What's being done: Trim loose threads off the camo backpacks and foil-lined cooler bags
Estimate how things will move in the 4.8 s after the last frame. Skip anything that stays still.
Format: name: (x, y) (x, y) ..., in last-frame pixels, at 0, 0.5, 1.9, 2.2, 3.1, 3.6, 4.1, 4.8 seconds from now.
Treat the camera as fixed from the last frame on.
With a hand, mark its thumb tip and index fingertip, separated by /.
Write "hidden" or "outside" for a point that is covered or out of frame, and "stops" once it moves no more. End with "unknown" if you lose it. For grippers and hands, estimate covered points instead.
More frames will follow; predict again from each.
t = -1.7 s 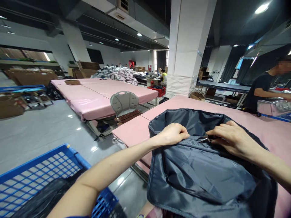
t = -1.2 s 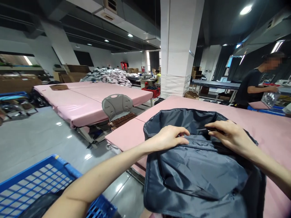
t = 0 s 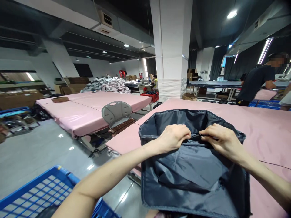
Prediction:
dark camo backpack: (194, 162) (191, 161) (193, 162) (194, 164) (185, 161) (185, 161) (186, 160) (186, 164)
black thread snips: (196, 136) (207, 136) (224, 140) (224, 141) (212, 178) (208, 171) (206, 146) (199, 150)
left hand: (187, 133)/(187, 138) (193, 137)/(193, 141) (206, 136)/(203, 137) (210, 133)/(209, 136) (177, 160)/(182, 157) (168, 148)/(171, 146) (177, 143)/(174, 144) (175, 143)/(174, 147)
right hand: (205, 136)/(202, 134) (214, 135)/(210, 134) (233, 142)/(230, 138) (233, 142)/(229, 139) (219, 169)/(209, 164) (222, 161)/(204, 154) (205, 151)/(205, 140) (204, 154)/(202, 150)

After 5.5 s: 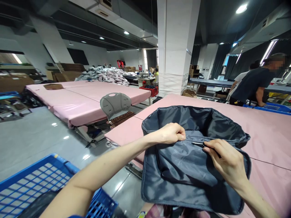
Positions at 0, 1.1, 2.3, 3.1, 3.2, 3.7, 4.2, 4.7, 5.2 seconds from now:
dark camo backpack: (195, 159) (195, 159) (194, 157) (194, 155) (193, 156) (196, 154) (192, 152) (188, 147) (188, 141)
black thread snips: (201, 145) (200, 144) (211, 146) (219, 169) (219, 168) (264, 174) (277, 119) (247, 124) (214, 81)
left hand: (181, 139)/(181, 143) (182, 138)/(182, 142) (184, 138)/(182, 141) (186, 153)/(183, 151) (185, 145)/(184, 144) (145, 159)/(156, 158) (169, 105)/(174, 104) (165, 100)/(169, 101) (169, 96)/(173, 99)
right hand: (207, 148)/(205, 146) (206, 148)/(204, 144) (219, 149)/(217, 146) (232, 159)/(219, 153) (231, 156)/(218, 150) (244, 168)/(242, 165) (264, 113)/(250, 111) (234, 125)/(238, 128) (216, 83)/(216, 81)

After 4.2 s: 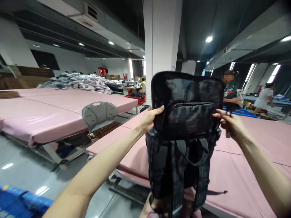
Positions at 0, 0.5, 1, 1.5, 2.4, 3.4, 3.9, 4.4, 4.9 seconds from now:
dark camo backpack: (183, 144) (179, 143) (179, 137) (183, 137) (187, 136) (195, 138) (193, 142) (190, 156) (189, 158)
black thread snips: (229, 115) (216, 121) (193, 93) (211, 91) (261, 85) (286, 99) (262, 121) (249, 139) (257, 144)
left hand: (164, 110)/(167, 109) (160, 107)/(163, 107) (162, 103)/(166, 106) (169, 105)/(170, 106) (169, 114)/(170, 113) (221, 108)/(219, 104) (216, 113)/(212, 112) (214, 131)/(210, 118) (214, 138)/(211, 129)
right hand: (222, 112)/(216, 112) (208, 122)/(212, 125) (195, 94)/(194, 93) (206, 85)/(206, 84) (242, 88)/(244, 87) (261, 99)/(259, 100) (244, 117)/(247, 114) (234, 133)/(231, 131) (235, 136)/(236, 137)

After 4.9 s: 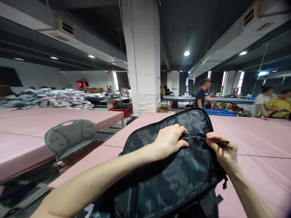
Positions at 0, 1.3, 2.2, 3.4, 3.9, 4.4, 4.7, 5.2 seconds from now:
dark camo backpack: (166, 173) (161, 174) (157, 176) (152, 178) (151, 184) (160, 184) (160, 178) (158, 161)
black thread snips: (224, 145) (216, 156) (200, 148) (202, 147) (202, 158) (212, 158) (210, 140) (123, 159)
left hand: (189, 145)/(186, 137) (175, 147)/(176, 150) (176, 147)/(178, 151) (177, 150)/(178, 155) (175, 159)/(178, 165) (177, 159)/(177, 161) (163, 142)/(163, 134) (168, 114)/(165, 120)
right hand: (207, 140)/(208, 141) (206, 160)/(210, 139) (203, 153)/(204, 150) (201, 150)/(206, 154) (198, 160)/(208, 171) (204, 160)/(208, 161) (199, 142)/(207, 150) (142, 148)/(137, 152)

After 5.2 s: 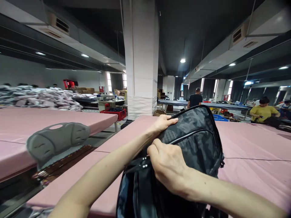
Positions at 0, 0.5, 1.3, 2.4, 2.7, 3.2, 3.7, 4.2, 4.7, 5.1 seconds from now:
dark camo backpack: (175, 167) (172, 170) (170, 162) (183, 168) (187, 166) (188, 167) (192, 168) (188, 165) (187, 165) (189, 164)
black thread snips: (142, 165) (141, 153) (211, 128) (220, 156) (219, 146) (226, 148) (225, 128) (225, 133) (217, 130) (218, 128)
left hand: (180, 120)/(176, 125) (173, 118)/(169, 122) (171, 114)/(168, 118) (191, 161)/(191, 168) (181, 143)/(174, 148) (180, 138)/(175, 143) (206, 129)/(196, 135) (206, 135)/(203, 136) (206, 140)/(207, 139) (212, 143)/(206, 144)
right hand: (160, 154)/(154, 158) (148, 162)/(141, 162) (202, 125)/(201, 129) (213, 153)/(211, 156) (213, 143)/(209, 146) (213, 144)/(207, 142) (215, 129)/(213, 131) (214, 130)/(209, 133) (210, 133)/(210, 137) (212, 136)/(211, 138)

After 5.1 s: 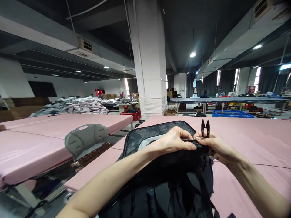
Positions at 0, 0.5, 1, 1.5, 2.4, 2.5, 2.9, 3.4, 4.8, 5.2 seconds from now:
dark camo backpack: (164, 173) (165, 171) (162, 173) (162, 175) (160, 176) (158, 175) (157, 178) stops
black thread snips: (206, 130) (207, 134) (218, 179) (218, 161) (211, 152) (212, 156) (211, 160) (216, 168) (211, 178) (210, 175)
left hand: (196, 148)/(192, 148) (196, 150)/(193, 149) (185, 153)/(188, 155) (188, 156)/(188, 157) (189, 147)/(187, 156) (191, 152)/(188, 158) (191, 156)/(191, 160) (194, 163)/(191, 168) (194, 165)/(191, 171) (193, 166)/(191, 171)
right hand: (195, 140)/(198, 142) (196, 141)/(199, 146) (209, 164)/(204, 162) (196, 158)/(196, 162) (194, 150)/(195, 154) (194, 154)/(196, 159) (191, 156)/(196, 164) (195, 166)/(200, 174) (211, 183)/(210, 173) (215, 181)/(214, 178)

